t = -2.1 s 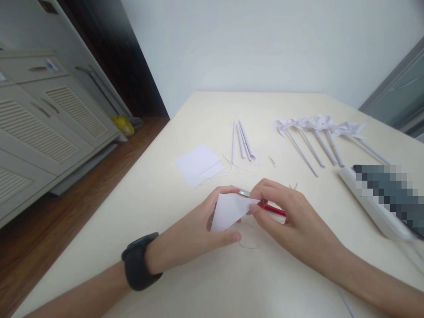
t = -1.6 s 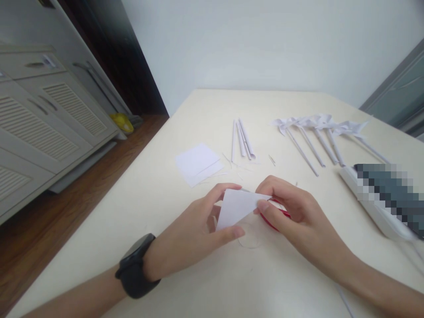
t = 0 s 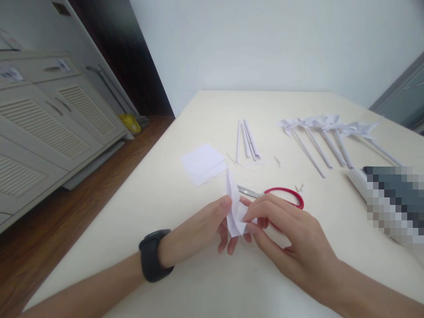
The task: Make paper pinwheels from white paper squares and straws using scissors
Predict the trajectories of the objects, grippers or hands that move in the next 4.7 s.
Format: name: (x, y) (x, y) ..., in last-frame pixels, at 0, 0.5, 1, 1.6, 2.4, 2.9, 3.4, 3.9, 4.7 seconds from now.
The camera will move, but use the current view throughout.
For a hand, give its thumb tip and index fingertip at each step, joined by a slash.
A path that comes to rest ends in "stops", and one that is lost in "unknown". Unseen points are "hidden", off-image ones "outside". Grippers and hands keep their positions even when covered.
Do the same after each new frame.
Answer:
creased white paper square: (235, 210) (244, 199) (238, 195) (245, 233) (236, 226) (239, 200) (238, 209) (243, 213) (245, 205)
left hand: (240, 194)/(257, 224) (244, 216)/(254, 209) (237, 200)/(242, 195) (242, 232)/(243, 234) (233, 222)/(244, 199) (227, 195)/(233, 172) (228, 194)/(236, 184) (242, 221)/(247, 188) (240, 206)/(244, 184)
right hand: (256, 226)/(247, 229) (277, 190)/(279, 197) (271, 190)/(279, 200) (255, 215)/(260, 215) (254, 219)/(251, 226) (262, 200)/(257, 208) (253, 222)/(235, 208) (257, 203)/(251, 213) (270, 186)/(278, 212)

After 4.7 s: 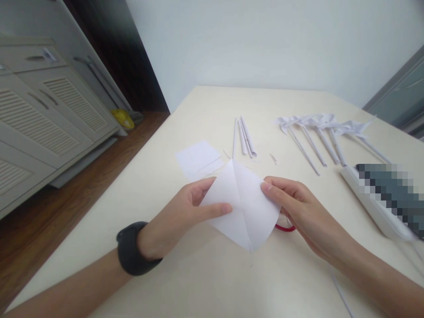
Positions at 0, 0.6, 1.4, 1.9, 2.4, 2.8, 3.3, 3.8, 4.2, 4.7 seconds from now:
creased white paper square: (240, 202) (228, 194) (207, 159) (194, 146) (203, 152) (214, 162) (216, 163) (223, 172) (225, 173) (225, 175)
red-handled scissors: (282, 223) (272, 207) (287, 191) (289, 215) (280, 225) (278, 226) (277, 225) (273, 224) stops
left hand: (236, 204)/(240, 182) (218, 188)/(222, 178) (195, 160)/(200, 163) (182, 151)/(187, 152) (192, 159)/(196, 161) (202, 168)/(203, 174) (203, 169)/(204, 175) (211, 178)/(212, 187) (212, 179)/(210, 193) (214, 181)/(208, 195)
right hand: (266, 183)/(274, 209) (273, 200)/(273, 201) (286, 195)/(284, 207) (290, 200)/(286, 231) (270, 212)/(268, 242) (269, 216)/(268, 248) (272, 214)/(287, 253) (266, 213)/(284, 252) (260, 208)/(263, 247) (263, 211)/(262, 249)

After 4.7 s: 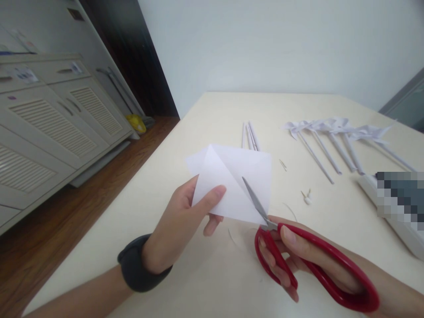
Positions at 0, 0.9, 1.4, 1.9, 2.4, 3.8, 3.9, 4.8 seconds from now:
creased white paper square: (235, 183) (237, 183) (238, 183) (239, 183) (240, 185) (245, 192) (246, 192) (247, 195)
left hand: (224, 189)/(219, 203) (224, 191)/(218, 213) (224, 191)/(217, 213) (226, 191)/(218, 215) (227, 192)/(220, 216) (235, 198)/(223, 225) (236, 198)/(223, 224) (232, 194)/(226, 224)
right hand: (276, 223)/(276, 264) (274, 224)/(273, 264) (278, 224)/(277, 270) (276, 228)/(280, 273) (276, 235)/(284, 271) (274, 231)/(272, 267) (273, 230)/(272, 266) (271, 228)/(272, 266)

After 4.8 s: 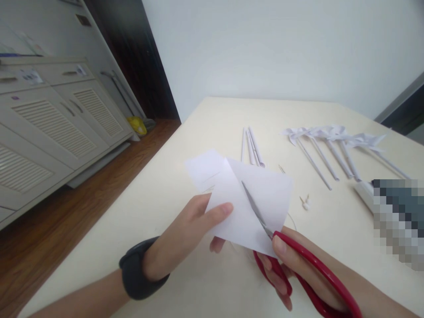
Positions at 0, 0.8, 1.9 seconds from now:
creased white paper square: (248, 205) (215, 162) (221, 178)
red-handled scissors: (281, 248) (286, 263) (293, 248)
left hand: (234, 204)/(227, 234) (208, 175)/(213, 163) (231, 205)/(216, 238)
right hand: (271, 238)/(273, 277) (283, 266)/(285, 284) (281, 232)/(278, 269)

